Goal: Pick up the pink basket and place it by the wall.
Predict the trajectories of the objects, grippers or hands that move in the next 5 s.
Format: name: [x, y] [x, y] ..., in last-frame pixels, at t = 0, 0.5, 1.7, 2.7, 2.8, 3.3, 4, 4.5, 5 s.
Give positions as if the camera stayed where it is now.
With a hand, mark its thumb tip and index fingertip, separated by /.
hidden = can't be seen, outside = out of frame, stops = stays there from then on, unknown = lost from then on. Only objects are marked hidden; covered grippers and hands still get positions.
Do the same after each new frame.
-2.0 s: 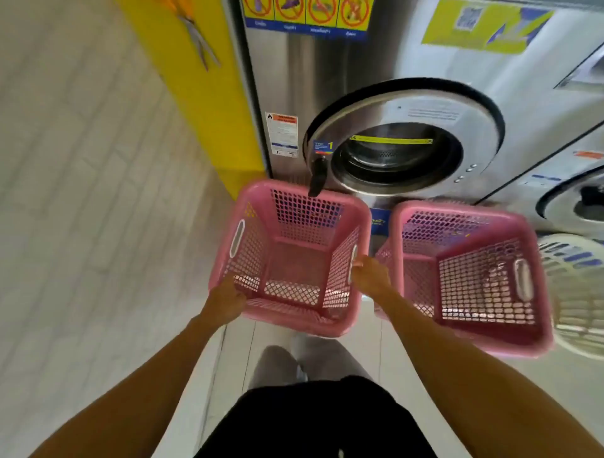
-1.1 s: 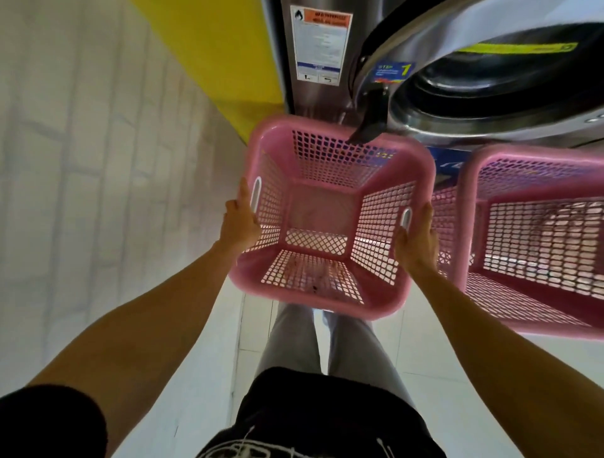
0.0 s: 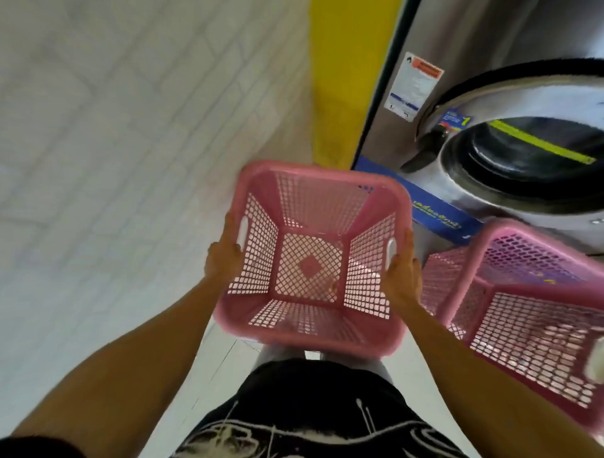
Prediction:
pink square laundry basket: [313, 258] [293, 337] outside outside outside outside outside outside outside
left hand: [234, 248]/[227, 212] [209, 335]/[183, 304] outside outside outside outside outside outside outside
right hand: [397, 260]/[411, 225] [374, 289]/[387, 261] outside outside outside outside outside outside outside

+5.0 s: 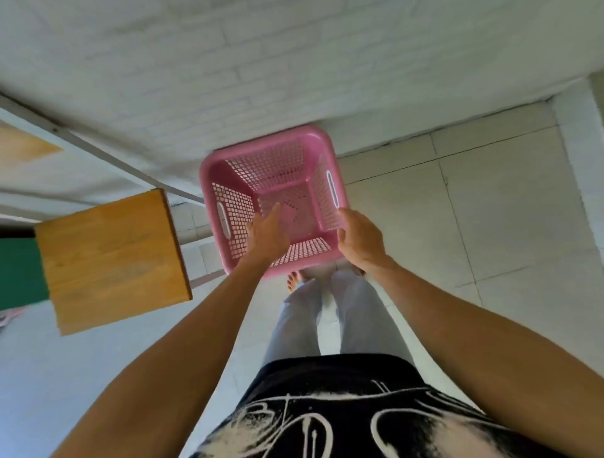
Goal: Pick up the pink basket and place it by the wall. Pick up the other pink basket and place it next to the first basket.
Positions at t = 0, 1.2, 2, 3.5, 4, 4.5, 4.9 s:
pink square laundry basket: hidden outside outside outside outside outside [562, 170]
left hand: [283, 234]/[282, 202] outside outside outside outside [564, 217]/[592, 147] [465, 211]/[468, 155]
right hand: [341, 228]/[341, 209] outside outside outside outside outside outside

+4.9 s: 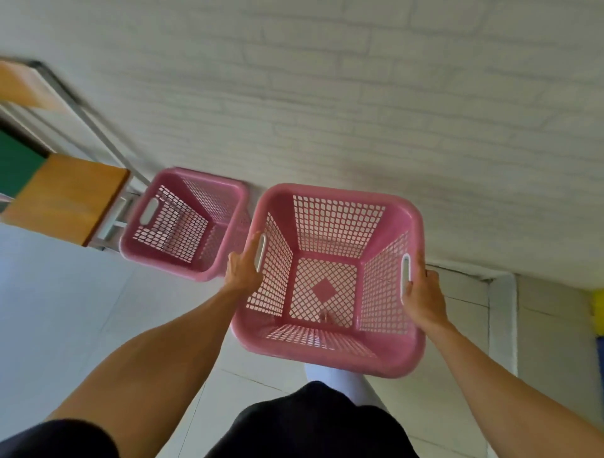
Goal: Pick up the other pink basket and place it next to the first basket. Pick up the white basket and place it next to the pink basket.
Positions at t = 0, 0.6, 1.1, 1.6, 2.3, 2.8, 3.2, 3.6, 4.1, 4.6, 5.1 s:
pink square laundry basket: [328, 280] [307, 263] [302, 257] [289, 254] stops
left hand: [248, 270]/[260, 227] [241, 252]/[249, 223] [242, 247]/[251, 223] [260, 252]/[269, 229] [419, 400]/[449, 386] outside outside outside outside outside outside
right hand: [406, 268]/[417, 242] [360, 264]/[359, 238] [347, 266]/[346, 256] [339, 262]/[340, 260] outside/[485, 448] outside outside outside outside outside outside

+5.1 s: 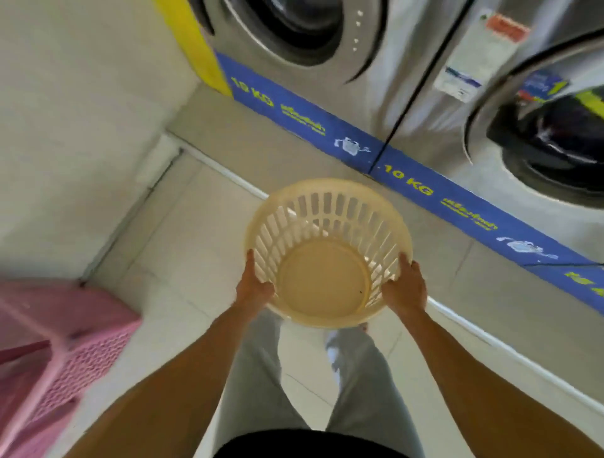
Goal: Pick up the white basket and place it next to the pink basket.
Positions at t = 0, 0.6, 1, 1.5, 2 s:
round white laundry basket: [327, 255] [128, 249] [116, 251] [128, 253] [118, 254]
left hand: [279, 278]/[254, 248] [81, 319]/[38, 308] [93, 308]/[59, 310] [123, 301]/[92, 307] [117, 298]/[87, 306]
right hand: [388, 283]/[402, 255] [164, 224]/[159, 194] [134, 221]/[130, 201] [149, 229]/[138, 210] [143, 228]/[133, 212]

